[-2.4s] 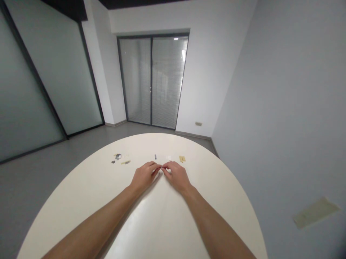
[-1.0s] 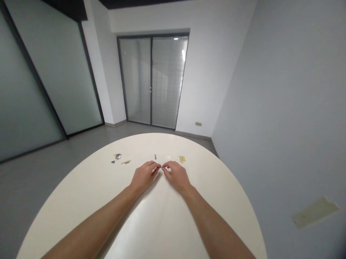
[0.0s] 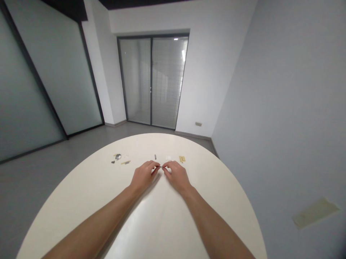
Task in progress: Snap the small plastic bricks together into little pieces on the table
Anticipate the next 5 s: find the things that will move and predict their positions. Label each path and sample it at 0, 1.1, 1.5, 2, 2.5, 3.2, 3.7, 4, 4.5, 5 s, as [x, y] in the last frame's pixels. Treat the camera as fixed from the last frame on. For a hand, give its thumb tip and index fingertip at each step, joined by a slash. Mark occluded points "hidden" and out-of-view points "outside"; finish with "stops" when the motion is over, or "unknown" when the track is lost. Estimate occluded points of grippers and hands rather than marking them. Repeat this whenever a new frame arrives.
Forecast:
small gray brick piece: [161, 167] [162, 167] [162, 167] [161, 167] [149, 164] [152, 166] [151, 164] [151, 165] [153, 161] [155, 158]
left hand: [158, 168]/[160, 167] [158, 168]/[160, 168] [159, 168]/[160, 168] [157, 167]/[158, 168] [146, 166]/[148, 167] [149, 167]/[151, 168] [149, 165]/[150, 167] [147, 166]/[149, 166] [151, 168]/[153, 163] [152, 168]/[155, 157]

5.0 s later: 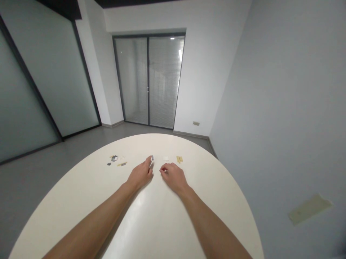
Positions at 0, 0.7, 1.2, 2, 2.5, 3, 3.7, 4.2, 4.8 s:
small white brick piece: [124, 159] [124, 159] [124, 159] hidden hidden hidden [149, 166] [150, 165] [156, 171]
left hand: [149, 169]/[152, 157] [150, 168]/[150, 155] [151, 168]/[151, 155] [139, 165]/[134, 158] [136, 163]/[128, 157] [138, 164]/[132, 157] [148, 169]/[152, 158] [148, 170]/[150, 158] [153, 172]/[158, 164]

